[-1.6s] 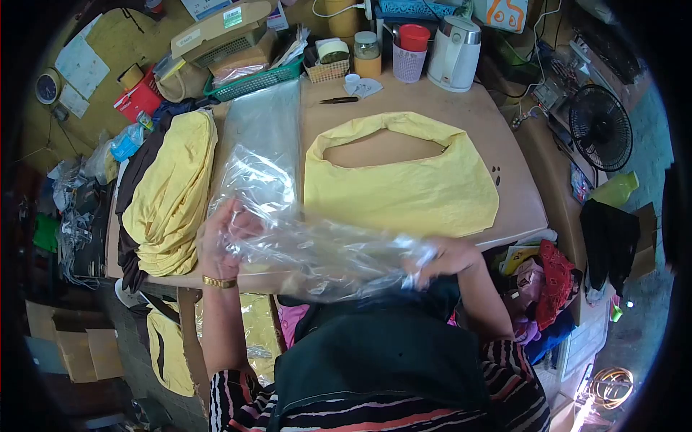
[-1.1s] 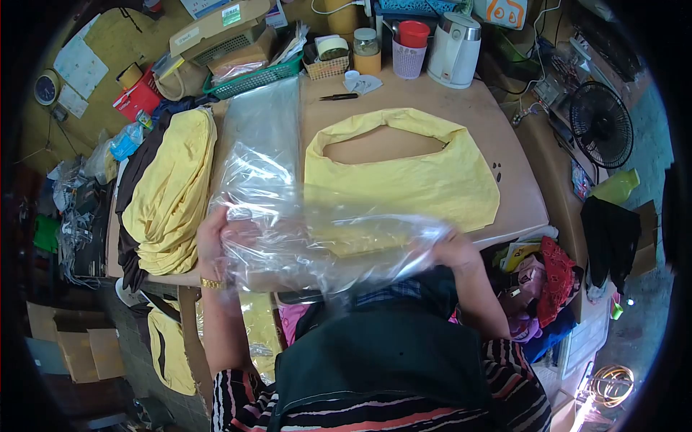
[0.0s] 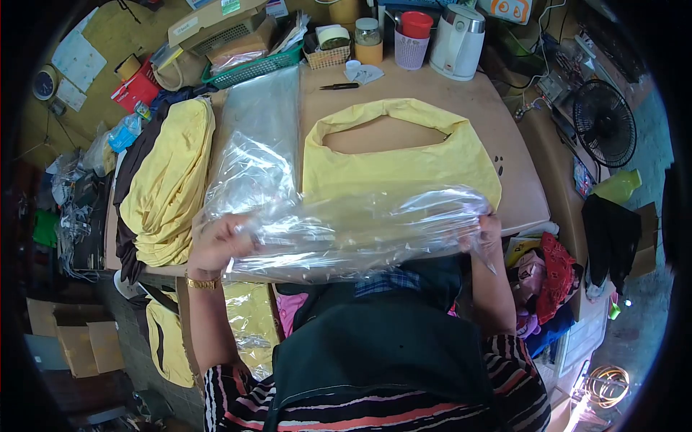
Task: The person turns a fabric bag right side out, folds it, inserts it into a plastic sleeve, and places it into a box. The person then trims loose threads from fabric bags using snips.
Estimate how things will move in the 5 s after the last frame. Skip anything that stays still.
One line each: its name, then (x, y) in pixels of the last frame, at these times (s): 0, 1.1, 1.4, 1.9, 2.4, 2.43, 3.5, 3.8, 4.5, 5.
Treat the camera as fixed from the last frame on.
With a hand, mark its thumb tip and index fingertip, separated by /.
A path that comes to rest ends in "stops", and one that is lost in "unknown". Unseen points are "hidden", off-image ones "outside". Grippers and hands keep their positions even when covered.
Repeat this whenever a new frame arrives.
yellow fabric shoulder bag: (400, 175) (409, 178) (410, 172) (409, 179) (400, 192) (397, 192) (420, 123) (315, 107) (463, 117) (450, 140)
clear plastic sleeve: (355, 232) (311, 134) (334, 117) (337, 118) (314, 164) (296, 167) (288, 53) (322, 79) (470, 135) (439, 166)
left hand: (245, 238)/(256, 236) (369, 203)/(346, 198) (382, 197)/(356, 190) (392, 207)/(357, 189) (299, 231)/(285, 211) (275, 231)/(270, 215) (262, 96)/(290, 38) (389, 146)/(440, 121) (407, 273)/(409, 259) (415, 281)/(424, 265)
right hand: (472, 224)/(457, 208) (448, 192)/(457, 162) (440, 204)/(460, 176) (481, 234)/(471, 217) (391, 187)/(381, 173) (389, 188)/(379, 174) (451, 139)/(461, 129) (354, 127)/(360, 110) (463, 84)/(472, 71) (432, 106)/(437, 87)

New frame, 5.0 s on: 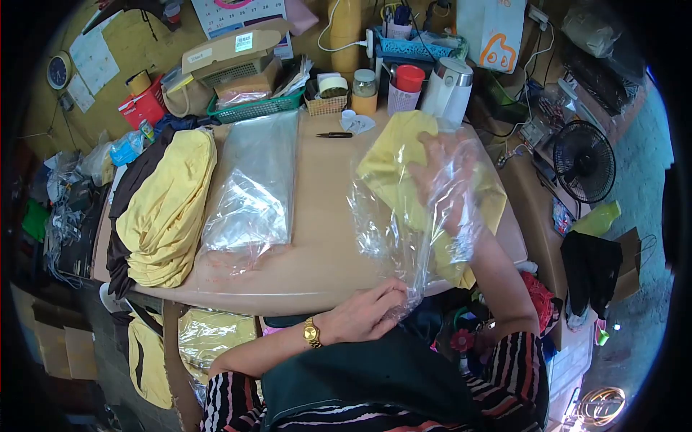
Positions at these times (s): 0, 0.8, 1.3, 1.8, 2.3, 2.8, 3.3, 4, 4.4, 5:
yellow fabric shoulder bag: (430, 192) (376, 234) (365, 260) (395, 211) (418, 211) (415, 212) (440, 230) (394, 237) (387, 244) (383, 245)
clear plastic sleeve: (419, 216) (358, 239) (355, 254) (402, 220) (424, 226) (425, 230) (445, 251) (411, 255) (404, 256) (400, 257)
left hand: (396, 316)/(404, 302) (340, 342)/(356, 322) (400, 194)/(391, 186) (513, 319)/(526, 306) (377, 267)/(337, 228) (386, 266)/(389, 266) (392, 275)/(392, 278) (332, 280)/(329, 286) (313, 259)/(319, 261) (288, 249)/(281, 254)
right hand: (416, 163)/(422, 146) (341, 234)/(340, 195) (323, 266)/(310, 224) (375, 185)/(383, 158) (358, 216)/(363, 183) (354, 211)/(353, 183) (369, 235)/(366, 208) (380, 222)/(387, 189) (364, 236)/(367, 202) (371, 215)/(380, 181)

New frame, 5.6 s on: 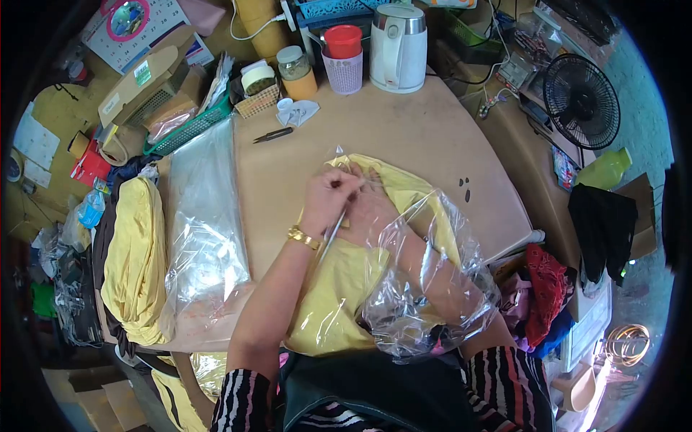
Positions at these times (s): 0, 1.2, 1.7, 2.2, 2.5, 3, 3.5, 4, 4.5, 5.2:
yellow fabric shoulder bag: (357, 261) (358, 258) (343, 273) (341, 263) (331, 262) (335, 258) (286, 271) (288, 231) (281, 258) (302, 269)
clear plastic sleeve: (384, 270) (372, 274) (356, 286) (361, 268) (352, 272) (372, 280) (340, 276) (366, 229) (363, 234) (379, 232)
left hand: (356, 183)/(353, 180) (198, 348)/(196, 343) (272, 317)/(274, 323) (278, 318)/(275, 319) (255, 297)/(269, 297) (247, 275)/(254, 273) (229, 327)/(238, 328) (215, 292)/(224, 283) (239, 321)/(247, 330) (210, 344)/(198, 337)
right hand: (333, 228)/(332, 184) (332, 222)/(319, 186) (328, 219)/(315, 182) (317, 212)/(313, 173) (316, 245)/(309, 207) (434, 273)/(422, 251) (449, 249)/(423, 234) (504, 208)/(486, 194) (510, 212)/(506, 213) (539, 246)/(542, 236)

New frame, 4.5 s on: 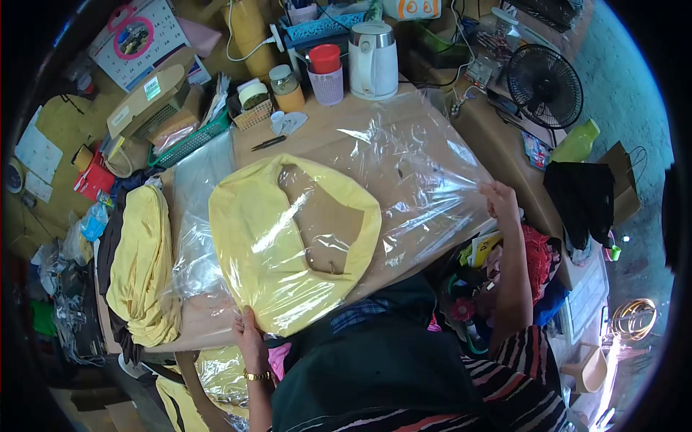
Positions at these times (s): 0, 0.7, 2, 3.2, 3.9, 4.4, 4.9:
yellow fabric shoulder bag: (281, 243) (300, 252) (305, 248) (252, 292) stops
clear plastic sleeve: (351, 214) (366, 218) (347, 225) (317, 252) (258, 270) (255, 267) (265, 272)
left hand: (245, 305)/(252, 314) (218, 325)/(205, 320) (258, 181)/(249, 184) (304, 201)/(305, 181) (109, 251)/(104, 236) (118, 232)/(115, 222) (107, 245)/(107, 233)
right hand: (481, 187)/(478, 190) (513, 213)/(514, 204) (446, 182)/(462, 167) (389, 181)/(393, 179) (427, 204)/(421, 197) (411, 167)/(417, 167) (487, 181)/(472, 169)

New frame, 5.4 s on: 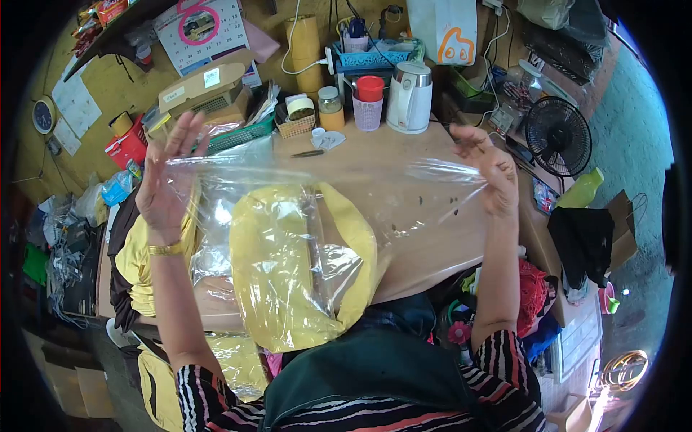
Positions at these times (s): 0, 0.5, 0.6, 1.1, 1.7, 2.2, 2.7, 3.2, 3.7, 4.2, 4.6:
clear plastic sleeve: (319, 232) (309, 259) (314, 257) (309, 256) (308, 259) (310, 259) (308, 256) (301, 256) stops
left hand: (150, 155)/(168, 152) (360, 211)/(343, 141) (344, 218)/(337, 158) (336, 252)/(349, 252) (333, 235)/(340, 230) (344, 238)/(343, 239) (336, 256)/(326, 257) (350, 246)/(344, 229) (343, 242)/(341, 234) (345, 253)/(345, 242) (349, 253)/(348, 238)
right hand: (482, 169)/(477, 177) (347, 197)/(348, 187) (368, 191)/(371, 187) (366, 202)/(363, 190) (344, 201)/(335, 192) (357, 196)/(323, 206) (380, 195)/(376, 187) (354, 225)/(348, 223) (368, 248)/(366, 239) (355, 244)/(353, 235) (361, 249)/(357, 246)

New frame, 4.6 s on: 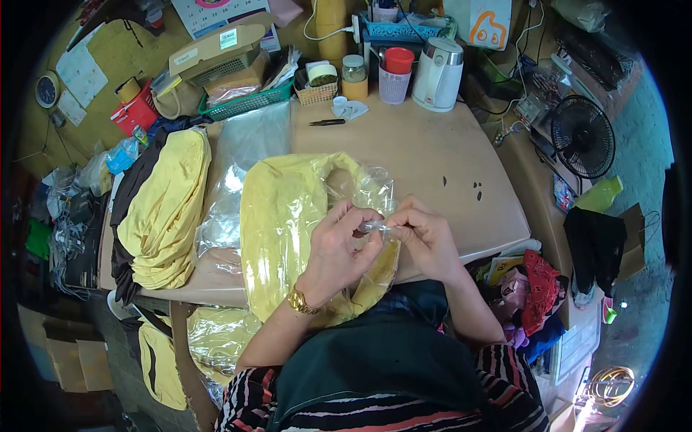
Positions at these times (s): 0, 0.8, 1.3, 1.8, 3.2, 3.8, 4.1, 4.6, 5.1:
yellow fabric shoulder bag: (305, 238) (305, 238) (374, 178) (352, 217) (397, 191) (392, 197) stops
clear plastic sleeve: (324, 233) (331, 230) (391, 135) (328, 211) (362, 195) (338, 207) (333, 208) stops
left hand: (377, 232)/(377, 216) (365, 220)/(359, 212) outside (243, 197)/(233, 182) (285, 165)/(289, 169) (288, 231)/(288, 237) (278, 228)/(280, 225) (239, 237)/(233, 228) (305, 230)/(296, 203)
right hand: (391, 230)/(386, 226) (398, 202)/(392, 202) unknown

